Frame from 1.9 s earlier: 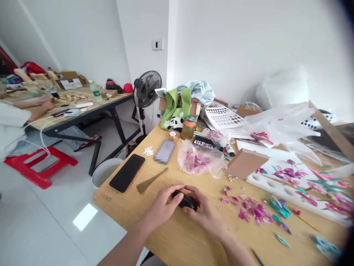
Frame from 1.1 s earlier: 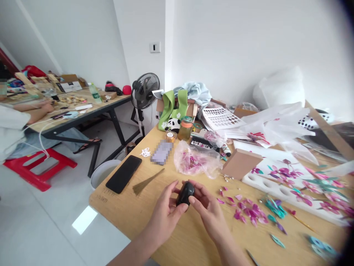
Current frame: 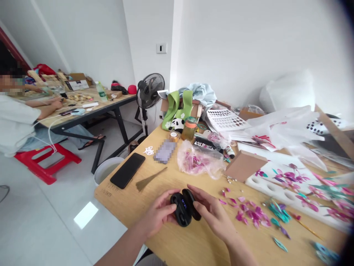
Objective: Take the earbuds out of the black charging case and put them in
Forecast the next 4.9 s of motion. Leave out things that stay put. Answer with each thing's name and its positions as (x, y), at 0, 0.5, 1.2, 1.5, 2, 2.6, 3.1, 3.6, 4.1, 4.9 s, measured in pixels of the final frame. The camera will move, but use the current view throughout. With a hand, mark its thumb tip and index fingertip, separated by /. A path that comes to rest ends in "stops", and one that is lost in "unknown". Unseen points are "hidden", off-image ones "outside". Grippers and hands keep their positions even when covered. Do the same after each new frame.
left hand: (177, 205)/(180, 191) (181, 211)/(177, 189) (176, 195)/(181, 190) (178, 194)/(182, 191) (176, 198)/(177, 187) (175, 214)/(180, 210) (175, 212)/(179, 210) (188, 221)/(190, 216) (187, 215)/(190, 217) (179, 205)/(179, 207)
right hand: (193, 201)/(186, 187) (196, 193)/(190, 184) (189, 198)/(181, 190) (189, 196)/(182, 189) (191, 194)/(184, 189) (197, 192)/(192, 186) (192, 195)/(187, 189) stops

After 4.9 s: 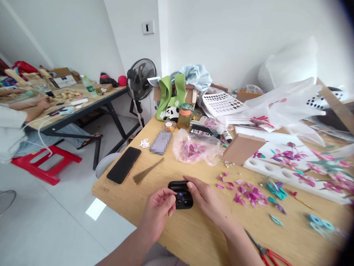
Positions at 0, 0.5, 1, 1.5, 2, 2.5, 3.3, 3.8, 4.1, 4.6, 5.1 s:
left hand: (175, 194)/(176, 196) (184, 205)/(188, 204) (183, 207)/(185, 203) (175, 208)/(177, 200) (174, 208)/(173, 208) (177, 212)/(174, 188) (174, 206)/(174, 182) (172, 205)/(171, 181) (172, 205)/(171, 180) (172, 205)/(172, 180) (172, 206)/(178, 191)
right hand: (189, 182)/(182, 178) (189, 183)/(181, 178) (190, 183)/(182, 177) (188, 183)/(182, 178) (187, 185)/(182, 183) (187, 205)/(182, 190) (191, 207)/(182, 195) (187, 190)/(181, 185) (188, 190)/(182, 183) (188, 190)/(181, 183) (189, 194)/(192, 199)

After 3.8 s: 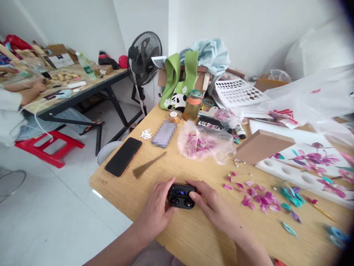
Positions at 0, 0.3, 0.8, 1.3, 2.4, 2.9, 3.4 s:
black wireless earbud: (188, 203) (188, 203) (188, 203) (188, 203) (188, 200) (189, 201) (196, 211)
left hand: (173, 204)/(174, 179) (173, 204)/(174, 178) (174, 204)/(174, 178) (174, 206)/(181, 191) (173, 205)/(175, 181) (174, 205)/(175, 181) (174, 205)/(181, 188)
right hand: (192, 191)/(185, 184) (193, 191)/(185, 181) (192, 191)/(185, 182) (193, 197)/(197, 202) (194, 202)/(191, 205) (194, 203)/(191, 205) (200, 213)/(198, 210)

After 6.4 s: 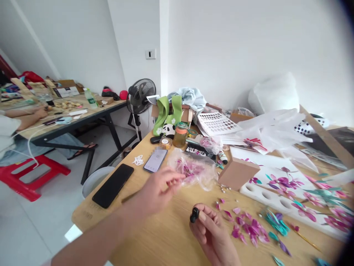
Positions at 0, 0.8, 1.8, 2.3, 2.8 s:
black wireless earbud: (194, 215) (185, 218) hidden hidden outside
left hand: (181, 180)/(186, 175) (186, 215)/(191, 211) unknown
right hand: (198, 211)/(193, 214) (189, 213)/(187, 222) (190, 204)/(184, 212) (191, 203)/(185, 210) (182, 254)/(170, 258)

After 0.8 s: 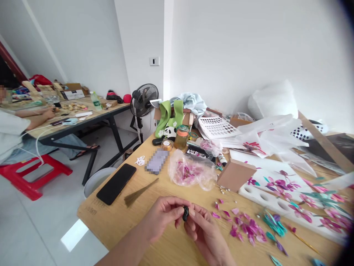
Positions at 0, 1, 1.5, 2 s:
black wireless earbud: (185, 214) hidden hidden (167, 265)
right hand: (189, 208)/(187, 218) (190, 201)/(185, 209) (191, 200)/(185, 208) (182, 241)/(171, 246)

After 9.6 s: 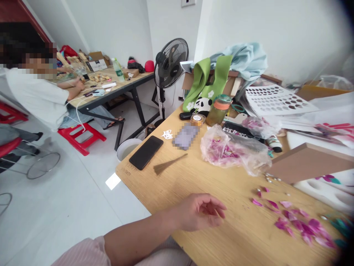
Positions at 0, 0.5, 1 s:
left hand: (229, 227)/(227, 213) (229, 227)/(227, 212) (202, 203)/(206, 199)

